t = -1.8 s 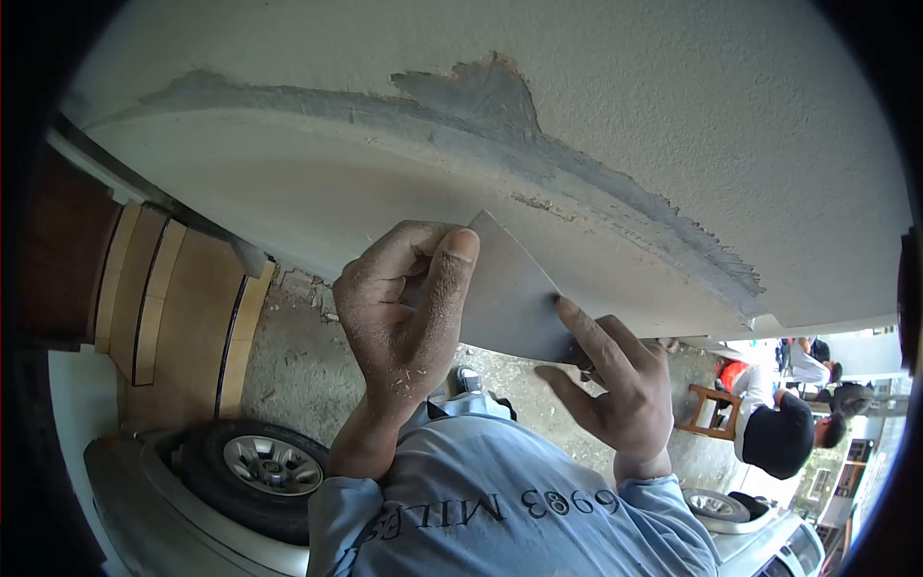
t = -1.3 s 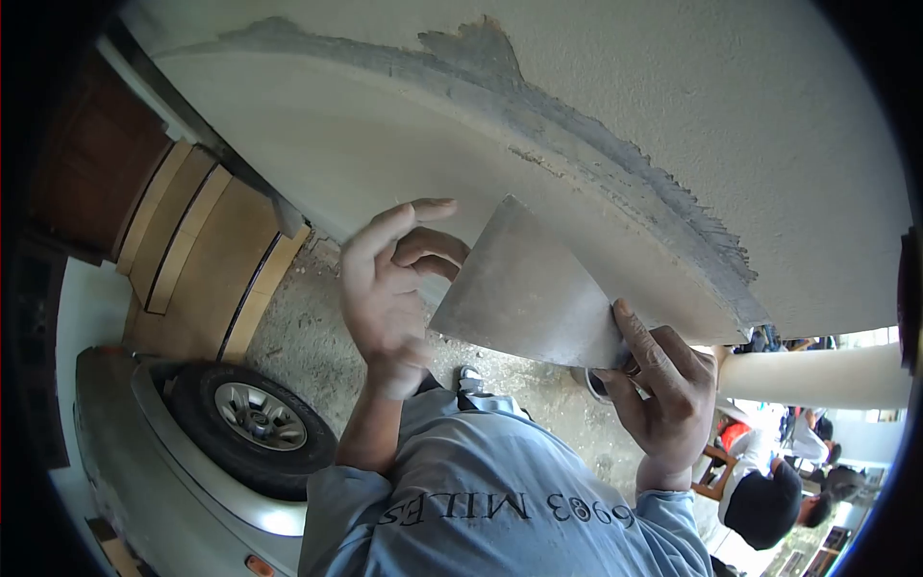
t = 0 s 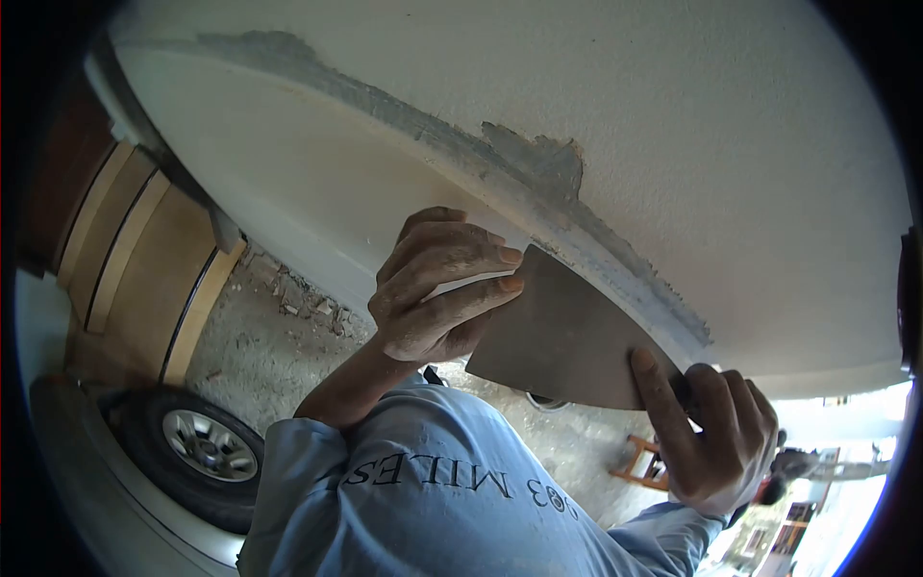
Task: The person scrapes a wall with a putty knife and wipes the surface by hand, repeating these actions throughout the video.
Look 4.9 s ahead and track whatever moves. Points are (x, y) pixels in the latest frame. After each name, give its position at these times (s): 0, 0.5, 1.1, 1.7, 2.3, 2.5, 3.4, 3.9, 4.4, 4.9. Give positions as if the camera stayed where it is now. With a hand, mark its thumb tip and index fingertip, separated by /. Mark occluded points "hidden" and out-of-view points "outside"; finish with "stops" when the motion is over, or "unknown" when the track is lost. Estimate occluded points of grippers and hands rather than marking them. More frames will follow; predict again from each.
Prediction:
wide metal putty knife: (584, 346) (578, 332) (572, 325) (581, 346) (573, 338) (582, 341) (584, 330) stops
left hand: (527, 313)/(518, 285) (552, 400)/(508, 267) (529, 397)/(494, 260) (539, 427)/(506, 290) (541, 409)/(512, 266) (546, 414)/(521, 270) (556, 400)/(523, 259) (551, 403)/(519, 268) (561, 399)/(529, 265) (556, 408)/(517, 274)
right hand: (664, 398)/(648, 356) (652, 382)/(642, 339) (644, 382)/(635, 333) (642, 395)/(639, 357) (616, 389)/(615, 351) (623, 391)/(624, 355) (632, 381)/(629, 344) (629, 378)/(627, 346) (637, 375)/(634, 339) (635, 372)/(634, 334)

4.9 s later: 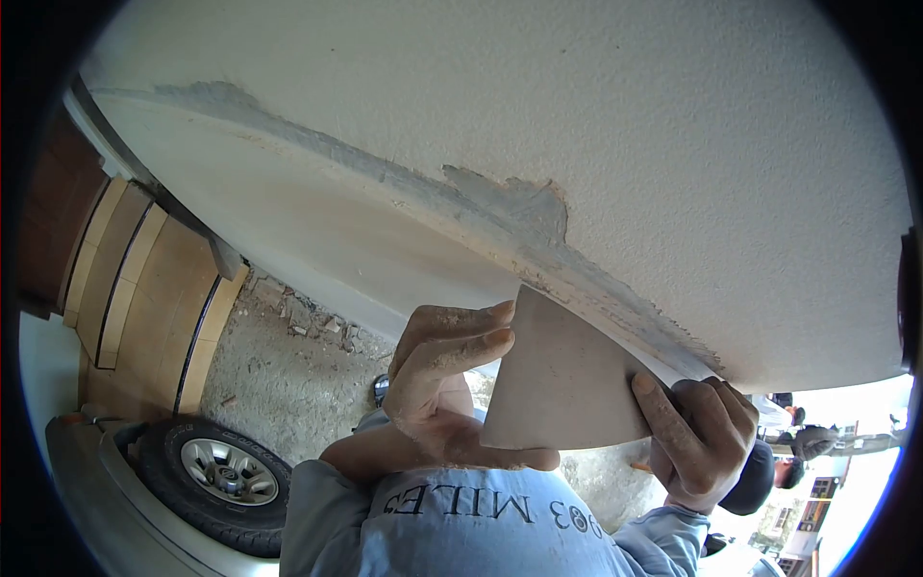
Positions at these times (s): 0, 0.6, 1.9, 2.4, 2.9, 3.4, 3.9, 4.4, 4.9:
wide metal putty knife: (581, 381) (584, 368) (577, 391) (582, 445) (592, 389) (599, 385) (596, 386) (599, 377) (596, 384)
left hand: (551, 462)/(499, 334) (555, 444)/(509, 315) (545, 470)/(493, 349) (550, 528)/(505, 423) (565, 459)/(530, 351) (568, 461)/(538, 355) (567, 472)/(544, 364) (574, 459)/(550, 353) (564, 466)/(537, 363)
right hand: (640, 408)/(637, 374) (642, 400)/(637, 363) (642, 417)/(637, 392) (635, 456)/(632, 436) (627, 436)/(637, 398) (632, 427)/(644, 386) (628, 431)/(639, 392) (628, 423)/(641, 384) (626, 431)/(638, 389)

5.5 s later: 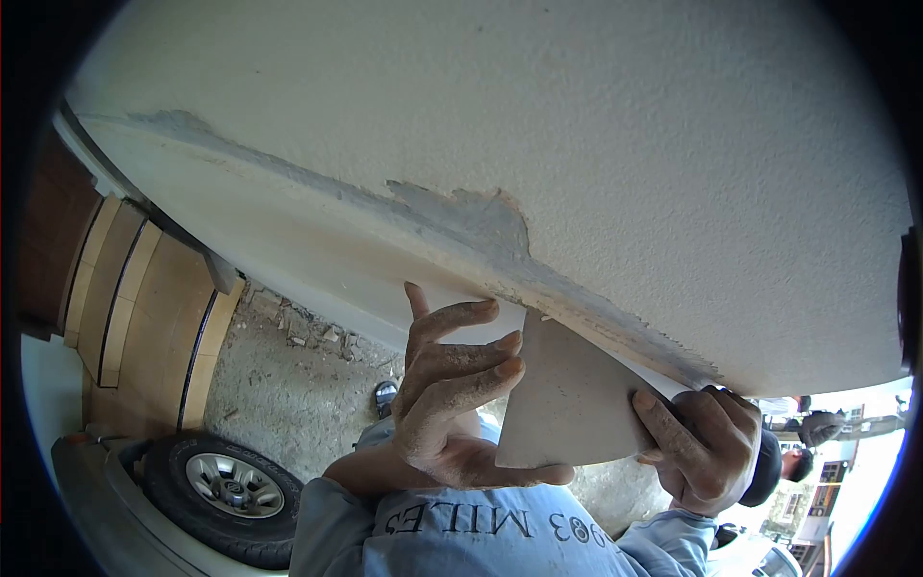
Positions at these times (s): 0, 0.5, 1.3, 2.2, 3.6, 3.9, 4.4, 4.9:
wide metal putty knife: (586, 398) (583, 399) (580, 399) (581, 393) (593, 416) (595, 412) (600, 407) (600, 403)
left hand: (563, 483)/(522, 376) (561, 481)/(518, 383) (562, 477)/(514, 376) (566, 478)/(514, 372) (560, 508)/(528, 417) (564, 495)/(534, 401) (578, 488)/(546, 392) (576, 488)/(546, 391)
right hand: (623, 446)/(634, 397) (621, 448)/(636, 402) (620, 455)/(634, 398) (619, 452)/(637, 391) (625, 464)/(641, 421) (625, 461)/(643, 419) (635, 459)/(653, 408) (635, 459)/(651, 408)

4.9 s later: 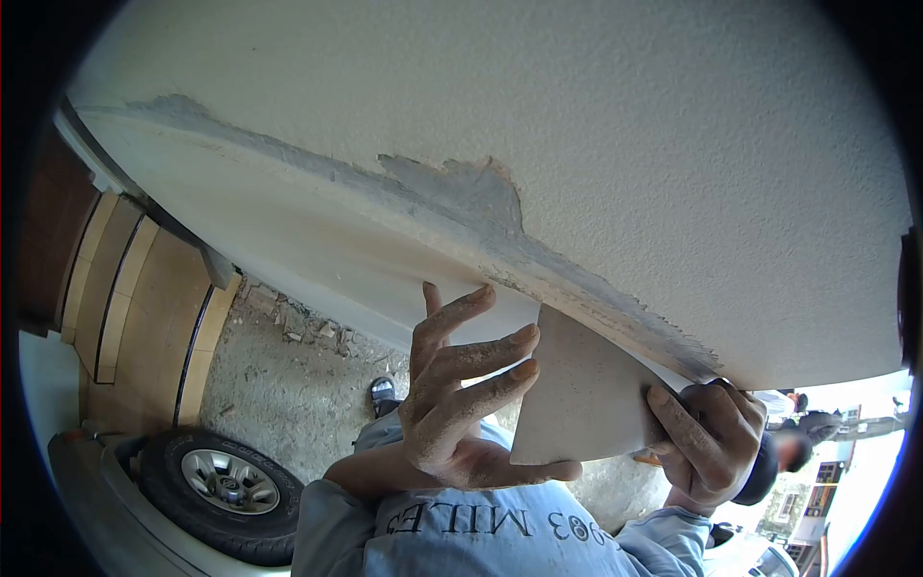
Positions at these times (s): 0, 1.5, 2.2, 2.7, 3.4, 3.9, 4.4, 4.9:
wide metal putty knife: (597, 391) (594, 393) (586, 397) (584, 398) (587, 376) (578, 416) (588, 406) (594, 381)
left hand: (573, 479)/(542, 376) (557, 466)/(522, 356) (551, 481)/(509, 371) (560, 481)/(516, 370) (569, 451)/(517, 338) (547, 499)/(506, 400) (558, 490)/(520, 389) (576, 458)/(528, 351)
right hand: (633, 450)/(649, 397) (632, 454)/(649, 404) (626, 458)/(646, 404) (620, 451)/(639, 395) (627, 435)/(646, 374) (614, 464)/(629, 416) (618, 456)/(638, 412) (627, 433)/(648, 382)

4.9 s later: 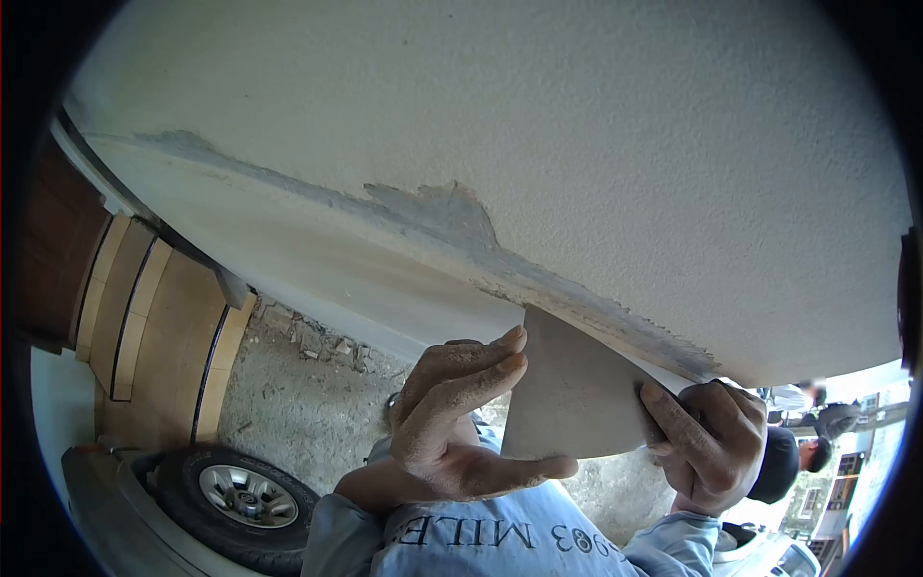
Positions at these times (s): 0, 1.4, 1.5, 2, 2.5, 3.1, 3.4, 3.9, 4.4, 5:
wide metal putty knife: (588, 389) (571, 393) (570, 384) (575, 382) (561, 385) (561, 390) (556, 384) (560, 376) (553, 381) (550, 368)
left hand: (571, 467)/(515, 363) (549, 466)/(489, 368) (548, 465)/(487, 367) (562, 453)/(496, 348) (538, 462)/(479, 363) (536, 470)/(471, 368) (535, 463)/(466, 363) (543, 450)/(477, 343) (531, 459)/(469, 358) (533, 447)/(468, 344)
right hand: (627, 440)/(644, 389) (618, 447)/(628, 396) (617, 444)/(627, 389) (623, 444)/(638, 378) (610, 442)/(620, 387) (612, 449)/(624, 388) (605, 448)/(620, 385) (613, 443)/(626, 373) (604, 439)/(610, 385) (602, 436)/(611, 370)

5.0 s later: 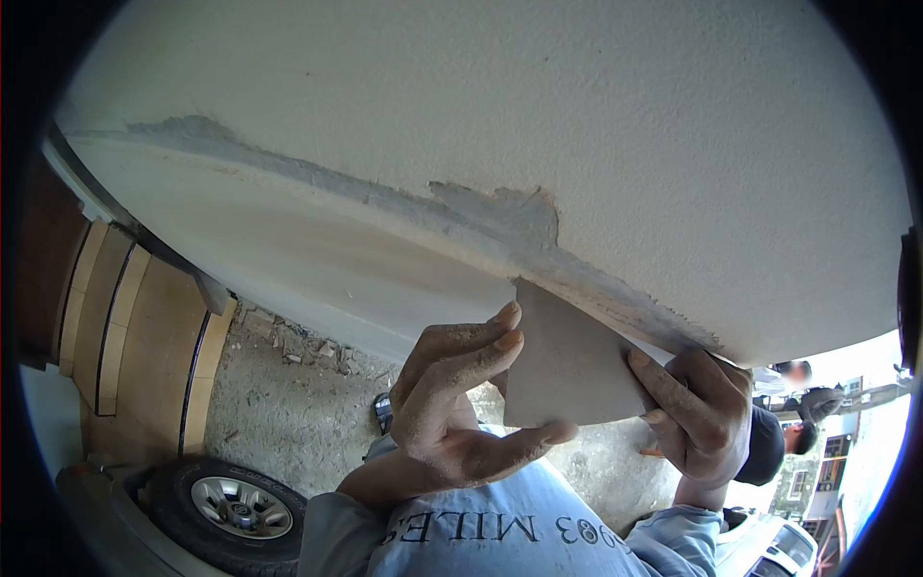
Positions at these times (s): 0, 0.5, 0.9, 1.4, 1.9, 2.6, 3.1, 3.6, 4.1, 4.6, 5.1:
wide metal putty knife: (580, 359) (574, 365) (576, 364) (569, 360) (568, 359) (566, 384) (581, 413) (613, 431) (638, 441) (603, 438) (609, 415)
left hand: (571, 434)/(513, 340) (559, 442)/(499, 353) (571, 442)/(506, 345) (550, 435)/(492, 347) (560, 432)/(495, 339) (552, 460)/(497, 367) (557, 496)/(506, 414) (525, 331)/(529, 278) (481, 306)/(494, 263) (575, 433)/(582, 418) (498, 376)/(477, 349)
right hand: (624, 419)/(631, 358) (617, 423)/(626, 365) (622, 425)/(628, 361) (615, 418)/(621, 359) (618, 422)/(625, 353) (612, 437)/(622, 379) (620, 461)/(632, 411) (652, 466)/(662, 421) (675, 479)/(685, 428) (648, 475)/(659, 428) (646, 459)/(663, 415)

